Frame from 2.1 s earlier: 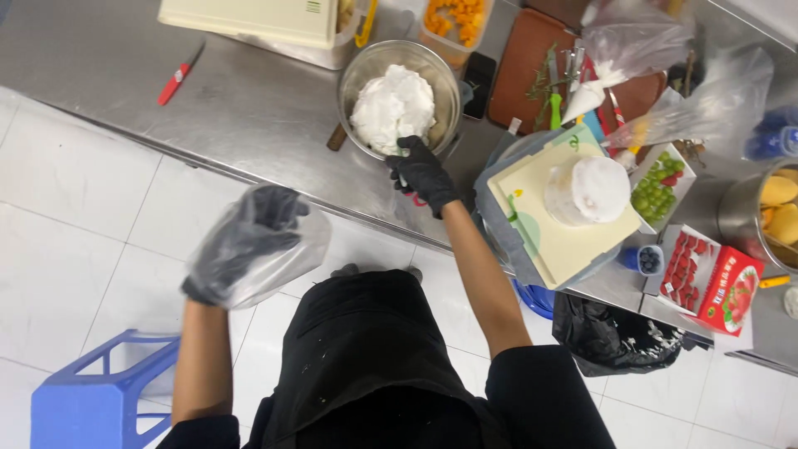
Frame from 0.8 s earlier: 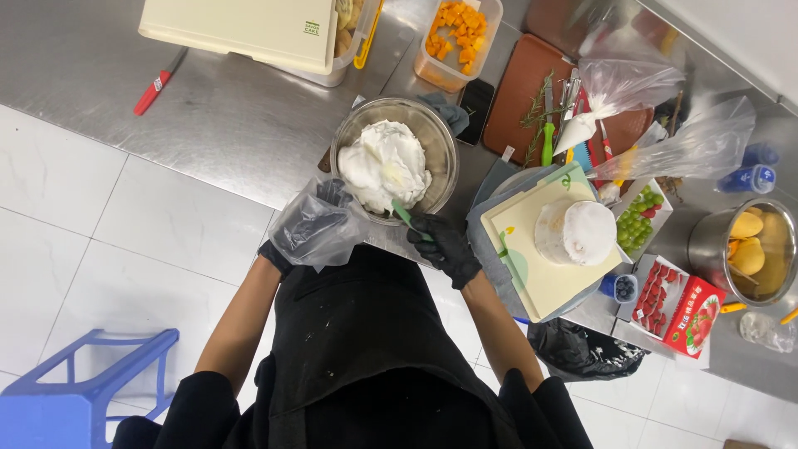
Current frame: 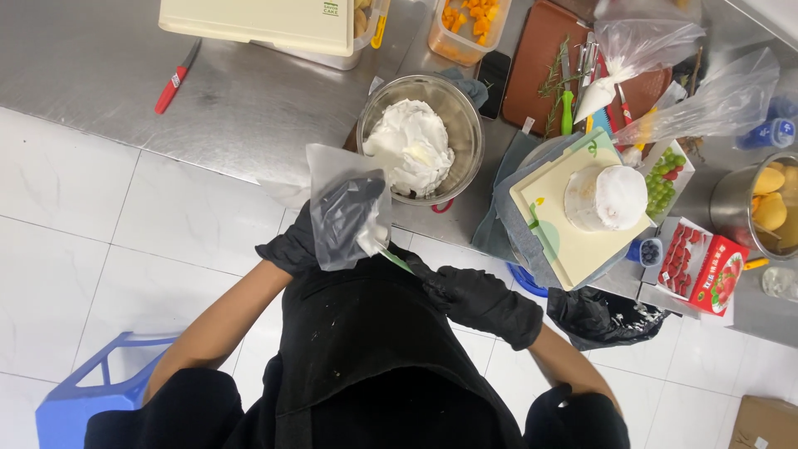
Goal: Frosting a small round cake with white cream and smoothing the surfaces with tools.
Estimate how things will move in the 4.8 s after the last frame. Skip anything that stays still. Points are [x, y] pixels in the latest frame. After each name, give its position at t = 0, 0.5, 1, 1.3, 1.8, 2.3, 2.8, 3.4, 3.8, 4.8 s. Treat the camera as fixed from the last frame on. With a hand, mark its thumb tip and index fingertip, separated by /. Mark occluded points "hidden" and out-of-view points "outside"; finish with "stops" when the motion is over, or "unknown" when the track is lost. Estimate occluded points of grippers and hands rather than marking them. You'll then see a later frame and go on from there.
clear piping bag for white cream: [350, 208] [357, 220] [340, 213] [336, 189] [328, 220] [351, 220] [336, 206] [344, 216] [324, 209] [364, 257]
green-handled spatula: [388, 254] [429, 199] [430, 203] [387, 218] [440, 242] [410, 208] [383, 244] [403, 214] [364, 243] [432, 233]
left hand: [354, 216]/[353, 179] [364, 217]/[364, 189] [330, 183]/[350, 178] [366, 188]/[358, 150] [334, 209]/[343, 188] [363, 219]/[358, 186] [353, 212]/[344, 179] [353, 216]/[349, 181] [334, 212]/[325, 176] [356, 253]/[362, 229]
right hand: [436, 295]/[429, 271] [445, 219]/[440, 207] [446, 228]/[435, 213] [416, 278]/[411, 249] [489, 274]/[475, 248] [429, 220]/[416, 221] [426, 294]/[421, 274] [426, 237]/[419, 238] [412, 289]/[407, 272] [422, 274]/[422, 245]

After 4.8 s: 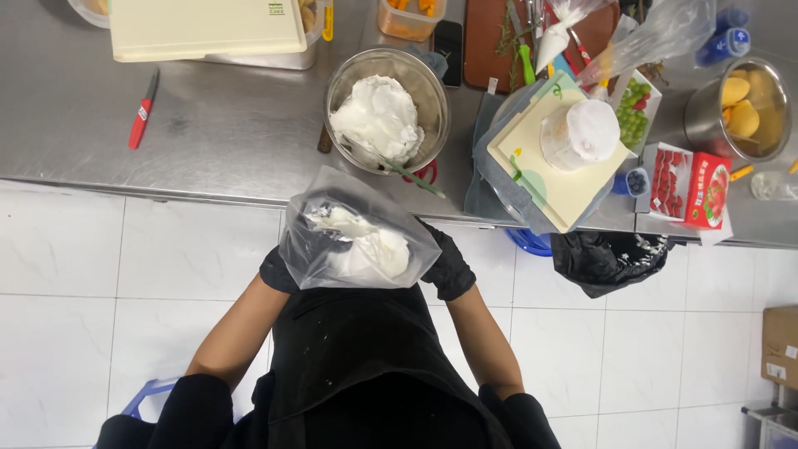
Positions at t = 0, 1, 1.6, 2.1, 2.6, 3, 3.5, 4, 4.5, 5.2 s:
clear piping bag for white cream: [357, 237] [467, 336] [449, 355] [474, 336] [409, 350] [374, 310] [307, 261] [295, 234] [310, 226] [342, 241]
red-handled scissors: [424, 172] [424, 172] [424, 172] [424, 172] [424, 172] [424, 172] [416, 171] [430, 190] [440, 248] [445, 280]
left hand: [346, 229]/[349, 207] [415, 334]/[430, 318] [416, 322]/[420, 290] [449, 343]/[452, 317] [383, 330]/[390, 308] [367, 290]/[374, 285] [258, 221]/[275, 249] [261, 206]/[257, 185] [266, 203]/[266, 210] [305, 219]/[296, 199]
right hand: [418, 246]/[413, 218] [518, 340]/[521, 334] [542, 381]/[546, 369] [475, 355]/[485, 308] [413, 347]/[393, 307] [376, 284]/[362, 250] [421, 168]/[434, 164] [426, 204]/[447, 174] [433, 267]/[425, 252] [440, 297]/[427, 275]

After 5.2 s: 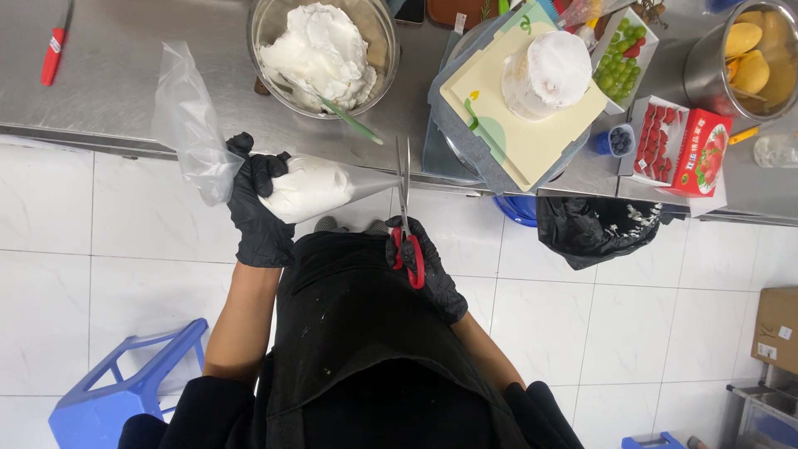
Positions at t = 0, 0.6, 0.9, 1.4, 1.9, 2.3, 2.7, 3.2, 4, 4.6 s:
clear piping bag for white cream: [299, 187] [301, 188] [302, 188] [301, 191] [301, 192] [301, 193] [300, 194] [273, 193] [556, 251] [601, 147]
red-handled scissors: [405, 227] [406, 227] [406, 225] [407, 223] [404, 223] [406, 222] [407, 223] [401, 150] [425, 112] [425, 112]
left hand: [257, 161]/[245, 139] [260, 159]/[252, 140] [258, 159]/[254, 141] [253, 161]/[253, 143] [251, 157]/[254, 162] [253, 159]/[258, 148] [249, 159]/[254, 148] [252, 176]/[266, 166] [485, 225]/[488, 212] [471, 191]/[473, 183]
right hand: [403, 247]/[392, 225] [401, 245]/[392, 222] [400, 244]/[393, 221] [406, 232]/[393, 220] [396, 244]/[389, 218] [401, 242]/[395, 217] [401, 246]/[395, 216] [403, 164]/[413, 154] [598, 245]/[570, 230] [621, 110]/[596, 107]

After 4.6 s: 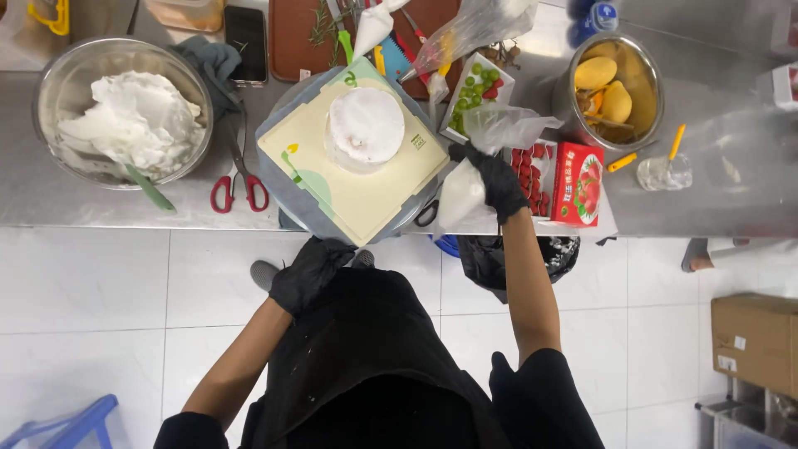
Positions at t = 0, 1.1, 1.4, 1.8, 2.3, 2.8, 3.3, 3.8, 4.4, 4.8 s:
clear piping bag for white cream: [464, 190] [472, 229] [466, 233] [468, 229] [468, 219] [475, 215] [480, 220] [477, 212] [479, 206] [486, 216]
small round white cake: [365, 127] [388, 173] [388, 177] [382, 179] [372, 176] [383, 168] [386, 176] [374, 173] [383, 165] [385, 175]
square pale yellow cake board: [353, 151] [362, 180] [365, 176] [365, 172] [369, 177] [365, 183] [365, 173] [372, 169] [366, 181] [364, 176]
turntable covered with blue-grey cloth: [352, 157] [365, 184] [366, 182] [363, 179] [366, 180] [364, 184] [365, 178] [370, 174] [366, 181] [365, 179]
left hand: [344, 248]/[350, 237] [312, 246]/[332, 238] [276, 228]/[319, 225] [286, 227]/[325, 230] [265, 224]/[315, 218] [259, 218]/[306, 207] [246, 218]/[292, 204] [240, 218]/[289, 199] [260, 224]/[306, 216] [256, 215]/[298, 206]
right hand: [472, 153]/[455, 150] [524, 206]/[510, 206] [517, 211]/[510, 213] [517, 205]/[510, 209] [515, 194]/[506, 197] [522, 189]/[511, 200] [524, 189]/[519, 189] [523, 181]/[518, 185] [523, 178]/[517, 186] [531, 187]/[523, 198]

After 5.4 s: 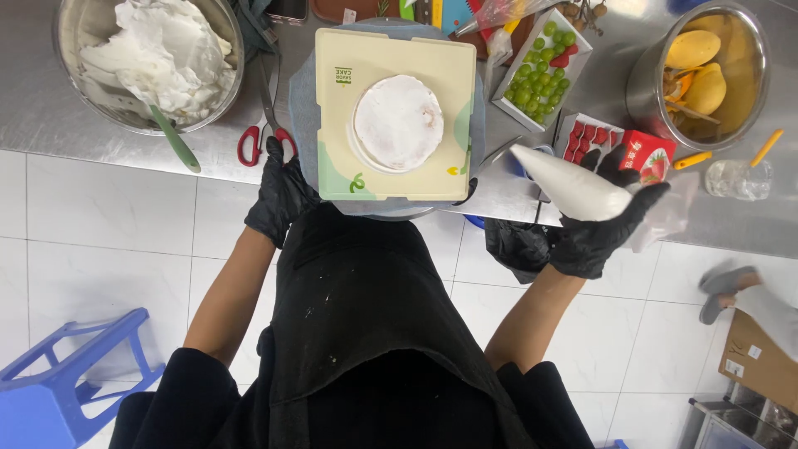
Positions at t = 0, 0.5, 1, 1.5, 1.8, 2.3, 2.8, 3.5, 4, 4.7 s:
clear piping bag for white cream: [581, 190] [496, 186] [498, 178] [508, 169] [513, 172] [511, 173] [513, 167] [520, 171] [515, 161] [530, 161]
small round white cake: [397, 123] [396, 125] [394, 123] [402, 118] [406, 126] [394, 137] [394, 125] [404, 132] [393, 123] [413, 120]
square pale yellow cake board: [394, 117] [387, 121] [393, 121] [391, 132] [383, 130] [378, 129] [393, 135] [386, 124] stops
left hand: [271, 139]/[320, 142] [345, 196]/[354, 185] [260, 143]/[309, 142] [263, 147]/[315, 144] [294, 164]/[324, 161] [271, 153]/[313, 153] [258, 155]/[305, 152] [271, 169]/[311, 164] [271, 158]/[314, 153] [243, 153]/[293, 140]
right hand: [659, 188]/[647, 170] [543, 170]/[539, 156] [558, 156]/[537, 161] [573, 149]/[557, 143] [583, 149]/[569, 147] [583, 144]/[557, 163] [581, 137]/[559, 154] [598, 134]/[574, 149] [593, 118]/[564, 144] [610, 123]/[586, 136]

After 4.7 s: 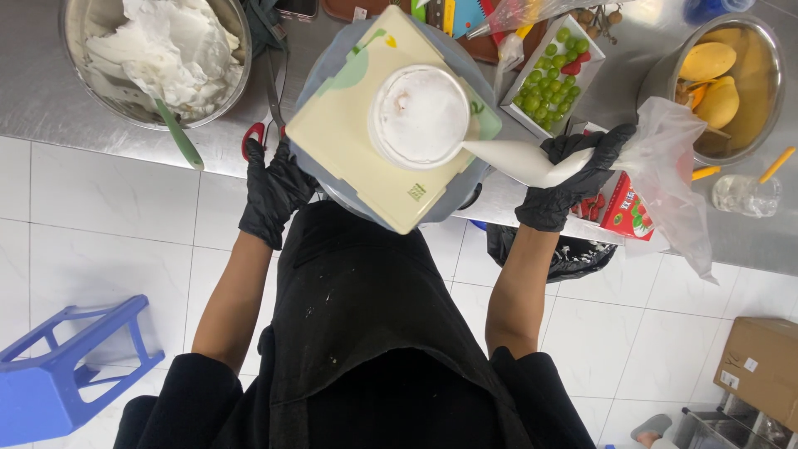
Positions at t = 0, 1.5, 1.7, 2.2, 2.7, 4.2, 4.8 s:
clear piping bag for white cream: [539, 163] [506, 184] [509, 177] [516, 160] [521, 155] [508, 114] [548, 108]
small round white cake: [421, 116] [422, 124] [415, 124] [413, 118] [419, 124] hidden [409, 134]
square pale yellow cake board: [394, 120] [404, 121] [408, 118] [406, 128] [398, 134] [369, 153] [401, 129]
turntable covered with blue-grey cloth: [394, 125] [404, 125] [403, 123] [402, 129] [397, 135] [364, 173] [396, 135]
left hand: [249, 142]/[300, 132] [280, 148]/[335, 151] [265, 151]/[322, 147] [262, 156]/[319, 144] [271, 162]/[323, 155] [300, 168]/[340, 165] [307, 173]/[340, 175]
right hand: [622, 128]/[598, 140] [588, 166]/[553, 171] [595, 158]/[554, 167] [597, 163]/[605, 122] [603, 165]/[603, 123] [539, 79]/[525, 65] [549, 93]/[535, 89]

